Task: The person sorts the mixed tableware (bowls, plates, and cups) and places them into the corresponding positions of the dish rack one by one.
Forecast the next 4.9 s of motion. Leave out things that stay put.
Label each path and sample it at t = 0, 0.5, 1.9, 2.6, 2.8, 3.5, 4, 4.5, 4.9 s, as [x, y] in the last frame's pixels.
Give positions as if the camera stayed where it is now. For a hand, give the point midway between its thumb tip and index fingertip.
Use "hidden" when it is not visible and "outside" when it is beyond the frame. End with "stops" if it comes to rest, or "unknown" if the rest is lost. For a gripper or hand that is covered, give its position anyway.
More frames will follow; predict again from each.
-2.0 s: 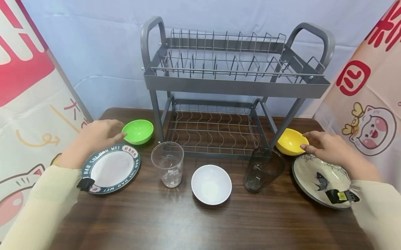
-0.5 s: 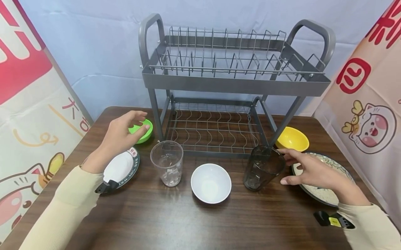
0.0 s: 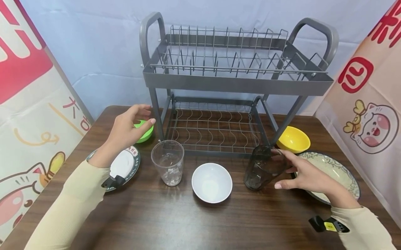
dark smoky translucent cup: [264, 167] [264, 167] [264, 167] [273, 159] [278, 155] [277, 147] [271, 144] [260, 141] [249, 140]
right hand: [277, 166] [273, 164] [272, 164] [280, 156] [283, 151] [285, 142] [280, 138] [268, 136] [256, 136]

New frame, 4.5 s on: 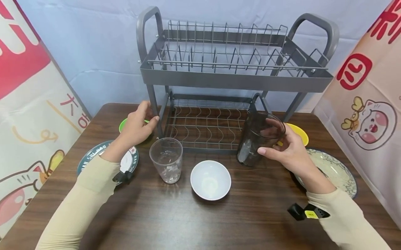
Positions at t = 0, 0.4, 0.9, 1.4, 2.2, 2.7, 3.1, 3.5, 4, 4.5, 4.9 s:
dark smoky translucent cup: [259, 139] [248, 138] [238, 138] [233, 135] [236, 132] [235, 130] [234, 130] [230, 131] [227, 131] stops
left hand: [161, 113] [161, 113] [162, 113] [161, 112] [167, 119] [186, 134] [193, 136] [199, 139] [204, 141] [208, 142] [209, 143]
right hand: [267, 134] [255, 134] [246, 133] [241, 131] [246, 129] [250, 130] [250, 130] [248, 131] [245, 131] stops

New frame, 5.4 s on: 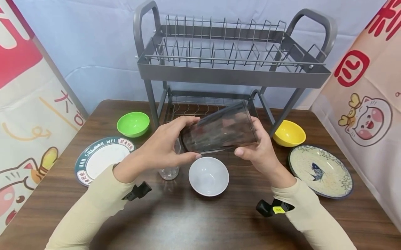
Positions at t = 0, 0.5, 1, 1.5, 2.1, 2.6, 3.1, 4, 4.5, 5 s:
dark smoky translucent cup: [220, 129] [218, 129] [217, 131] [217, 134] [216, 141] [215, 141] [216, 141] [220, 141] [220, 140] [222, 133]
left hand: [204, 137] [200, 136] [199, 140] [200, 139] [206, 146] [206, 146] [208, 145] [201, 143] [192, 137] [173, 123]
right hand: [242, 131] [241, 133] [245, 135] [239, 137] [224, 143] [224, 145] [225, 143] [230, 144] stops

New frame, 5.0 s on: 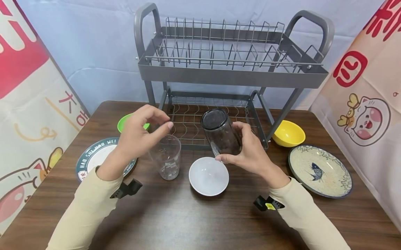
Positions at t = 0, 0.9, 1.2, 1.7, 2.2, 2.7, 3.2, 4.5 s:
dark smoky translucent cup: [221, 133] [228, 130] [228, 128] [229, 125] [226, 123] [225, 119] [215, 111] [200, 100]
left hand: [173, 123] [157, 102] [157, 103] [160, 106] [161, 109] stops
right hand: [230, 142] [233, 134] [234, 133] [232, 127] [230, 125] [227, 120] [218, 112] [205, 105]

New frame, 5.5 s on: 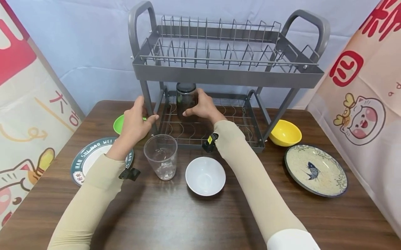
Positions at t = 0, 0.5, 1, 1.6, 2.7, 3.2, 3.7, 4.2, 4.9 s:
right hand: [193, 104] [192, 100] [192, 99] [192, 100] [197, 108] [200, 112] [200, 118] [201, 122] [199, 132]

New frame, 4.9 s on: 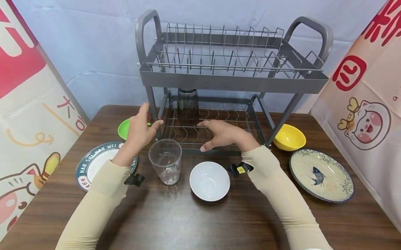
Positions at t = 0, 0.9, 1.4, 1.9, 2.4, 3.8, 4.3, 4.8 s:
clear plastic cup: [166, 162] [166, 162] [166, 162] [166, 162] [166, 162] [177, 147] [184, 146] [190, 144]
right hand: [204, 136] [189, 145] [180, 149] [173, 154] [173, 155] [184, 139] [192, 138] [199, 137]

